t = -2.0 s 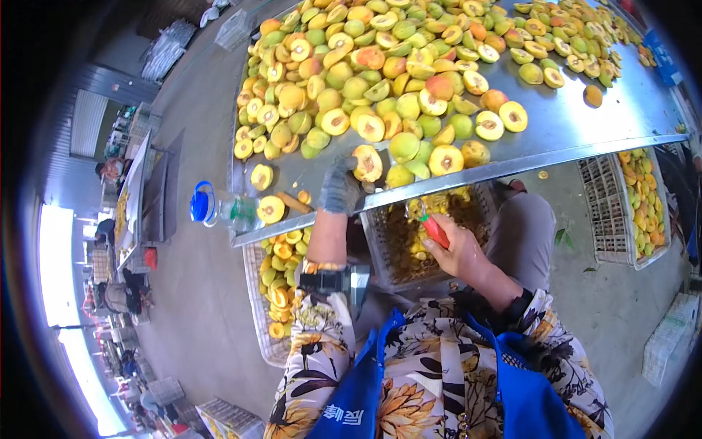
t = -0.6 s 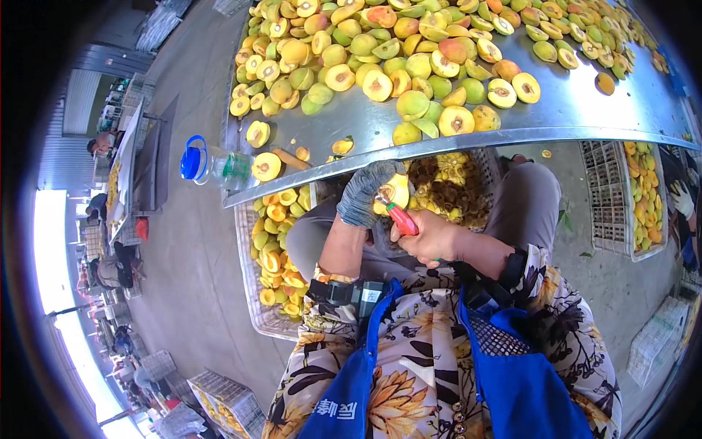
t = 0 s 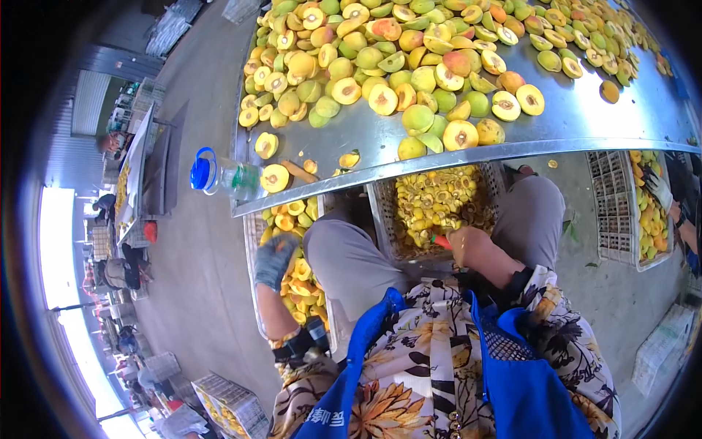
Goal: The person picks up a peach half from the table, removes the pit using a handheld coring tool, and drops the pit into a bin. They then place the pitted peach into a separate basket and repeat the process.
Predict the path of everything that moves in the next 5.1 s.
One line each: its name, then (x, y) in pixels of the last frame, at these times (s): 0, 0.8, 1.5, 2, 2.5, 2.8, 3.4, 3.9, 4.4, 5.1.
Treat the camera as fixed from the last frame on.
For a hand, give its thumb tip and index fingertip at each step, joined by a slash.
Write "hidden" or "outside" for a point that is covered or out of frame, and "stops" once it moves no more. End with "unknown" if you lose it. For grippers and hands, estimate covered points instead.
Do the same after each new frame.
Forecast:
red-handled coring tool: (441, 241) (463, 164) (400, 209) (405, 228) (413, 217) (411, 224) (406, 231) (432, 227) (439, 196) (417, 214)
yellow peach half: (383, 100) (402, 140) (369, 191) (380, 209) (391, 190) (391, 204) (370, 197) hidden hidden hidden
yellow-green peach half: (418, 119) (418, 119) (418, 119) (418, 119) (418, 119) (418, 119) (418, 119) (418, 119) (386, 137) (402, 187)
left hand: (289, 231)/(284, 224) (400, 166)/(396, 115) (351, 176)/(362, 163) (376, 180)/(387, 175) (373, 173)/(383, 165) (389, 175)/(399, 173) (357, 173)/(371, 170) (340, 158)/(325, 151) (367, 122)/(384, 119) (388, 172)/(394, 161)
right hand: (444, 254)/(442, 243) (445, 178)/(454, 166) (392, 224)/(406, 207) (410, 242)/(413, 226) (412, 231)/(416, 217) (417, 241)/(417, 228) (407, 264)/(394, 259) (434, 240)/(440, 230) (431, 212)/(443, 200) (414, 229)/(418, 214)

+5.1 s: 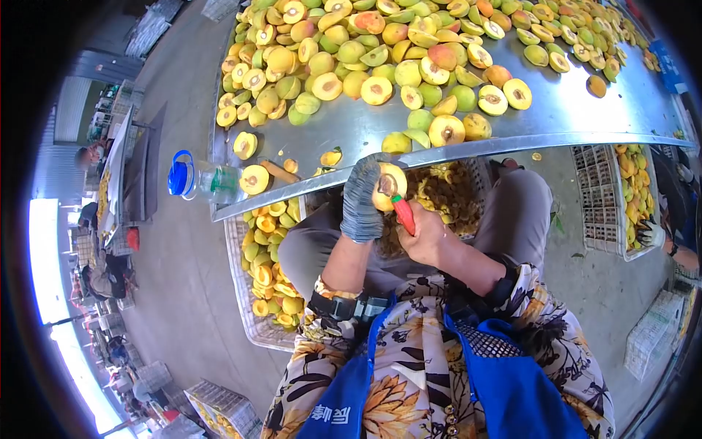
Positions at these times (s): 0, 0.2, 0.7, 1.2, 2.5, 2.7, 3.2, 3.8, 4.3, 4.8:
red-handled coring tool: (404, 213) (391, 214) (396, 205) (398, 217) (389, 234) (389, 231) (394, 230) (379, 243) (384, 230) (385, 231)
yellow-green peach half: (388, 185) (371, 192) (373, 184) (389, 191) (382, 205) (377, 209) (382, 212) (376, 216) stops
left hand: (372, 170)/(377, 158) (363, 172)/(380, 170) (347, 167)/(362, 159) (367, 176)/(372, 163) (368, 182)/(376, 184) (362, 176)/(372, 178) (369, 188)/(377, 189) (363, 191)/(374, 195) (351, 187)/(372, 192) (356, 185)/(369, 188)
right hand: (401, 229)/(404, 213) (399, 229)/(399, 214) (394, 219)/(403, 203) (402, 235)/(406, 219) (391, 251)/(391, 243) (388, 254)/(396, 244) (393, 245)/(397, 232) (380, 264)/(380, 258) (388, 251)/(388, 246) (389, 251)/(388, 243)

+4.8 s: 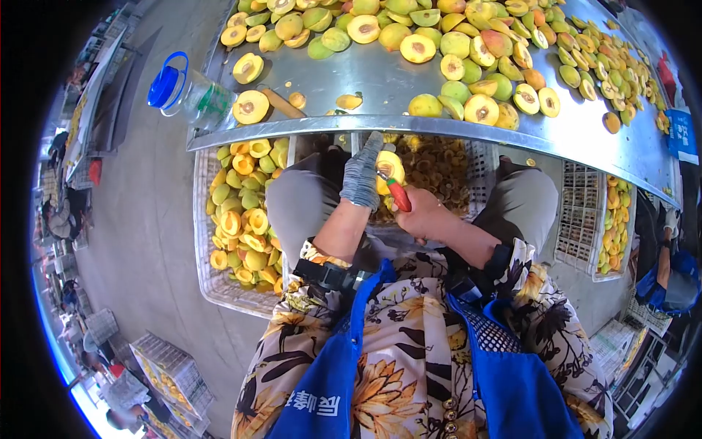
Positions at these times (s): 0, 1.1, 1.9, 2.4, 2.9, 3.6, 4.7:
red-handled coring tool: (398, 194) (385, 197) (397, 201) (433, 195) (440, 193) (500, 181) (419, 185)
yellow-green peach half: (388, 172) (394, 172) (402, 175) (384, 164) (251, 260) hidden hidden
yellow-orange peach half: (417, 48) (417, 48) (417, 48) (417, 48) (417, 48) (430, 52) (392, 154)
left hand: (376, 136)/(388, 144) (380, 139)/(392, 146) (384, 138)/(405, 147) (354, 131)/(372, 133) (248, 251)/(243, 249) (438, 65)/(433, 40) (368, 125)/(385, 125)
right hand: (399, 217)/(398, 208) (379, 222)/(375, 216) (389, 231)/(385, 223) (431, 210)/(432, 201) (433, 211)/(436, 203) (481, 189)/(490, 169) (417, 200)/(425, 175)

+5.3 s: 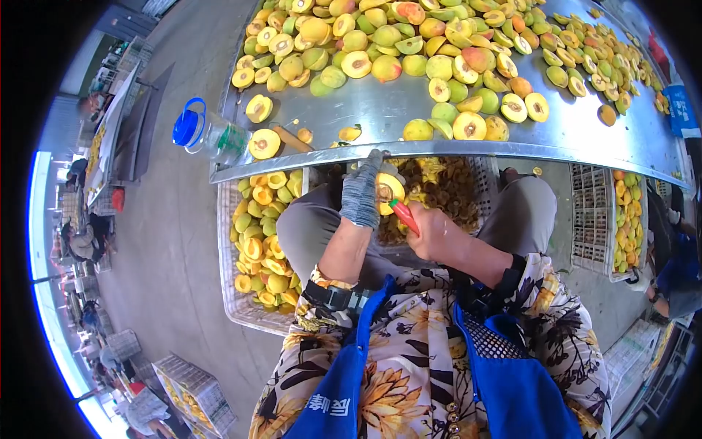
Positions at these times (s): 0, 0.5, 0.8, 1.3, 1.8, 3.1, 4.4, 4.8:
red-handled coring tool: (403, 214) (414, 200) (410, 210) (406, 217) (419, 230) (422, 201) (410, 190) (413, 207)
yellow-orange peach half: (388, 193) (404, 172) (402, 180) (399, 190) (277, 222) hidden hidden hidden
yellow peach half: (418, 131) (418, 131) (418, 131) (418, 131) (418, 131) (411, 171) (377, 165) (407, 175)
left hand: (380, 155)/(386, 159) (384, 155)/(392, 148) (390, 149)/(401, 155) (397, 161)/(403, 168) (270, 196)/(273, 194) (394, 144)/(409, 146) (355, 141)/(375, 142) (395, 152)/(402, 150)
right hand: (409, 232)/(411, 217) (410, 218)/(413, 202) (411, 227)/(413, 211) (406, 240)/(398, 229) (425, 248)/(417, 238) (417, 215)/(425, 204) (395, 204)/(405, 195) (405, 223)/(412, 212)

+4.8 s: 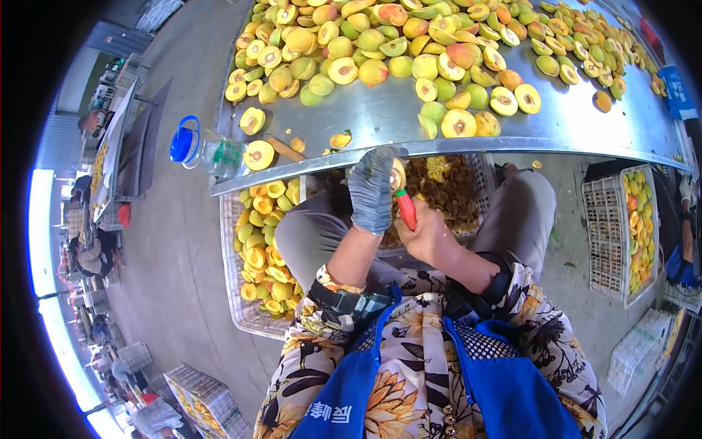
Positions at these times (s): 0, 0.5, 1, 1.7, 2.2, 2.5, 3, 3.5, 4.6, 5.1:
red-handled coring tool: (405, 207) (402, 208) (398, 213) (395, 217) (396, 218) (398, 218) (416, 223) (460, 194) (424, 242) (415, 232)
yellow peach half: (396, 176) (390, 180) (392, 180) (385, 189) (387, 192) (384, 187) hidden hidden hidden hidden
green peach half: (428, 127) (428, 127) (428, 127) (428, 127) (428, 127) (428, 127) (428, 127) (410, 149) (396, 225) (395, 220)
left hand: (380, 153)/(388, 150) (365, 145)/(388, 151) (375, 149)/(392, 160) (367, 159)/(390, 167) (371, 161)/(384, 170) (359, 158)/(376, 162) (351, 162)/(326, 146) (406, 131)/(412, 137) (369, 193)/(402, 197) (366, 191)/(400, 198)
right hand: (398, 224)/(404, 213) (396, 229)/(398, 223) (391, 242)/(385, 238) (390, 252)/(379, 245) (389, 236)/(393, 230) (389, 245)/(386, 242) (418, 238)/(425, 224) (443, 206)/(457, 183) (427, 253)/(434, 237) (428, 245)/(428, 230)

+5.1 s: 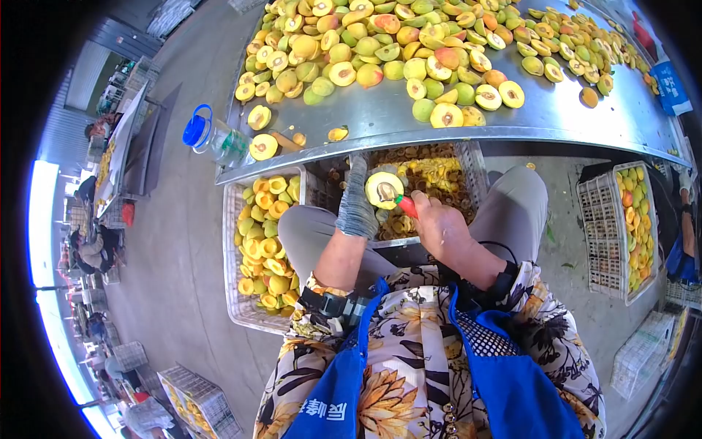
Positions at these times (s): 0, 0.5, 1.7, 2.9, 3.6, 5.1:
red-handled coring tool: (406, 205) (404, 204) (422, 209) (402, 167) (403, 195) (415, 202)
large yellow peach half: (446, 116) (446, 116) (446, 116) (378, 155) (400, 167) hidden
left hand: (356, 159)/(390, 170) (369, 155)/(385, 163) (297, 177)/(279, 175) (361, 137)/(373, 135) (388, 145)/(390, 142) (308, 141)/(288, 134)
right hand: (419, 219)/(418, 203) (422, 215)/(424, 205) (422, 220)/(421, 208) (391, 176)/(399, 166) (405, 209)/(410, 194) (413, 216)/(418, 207)

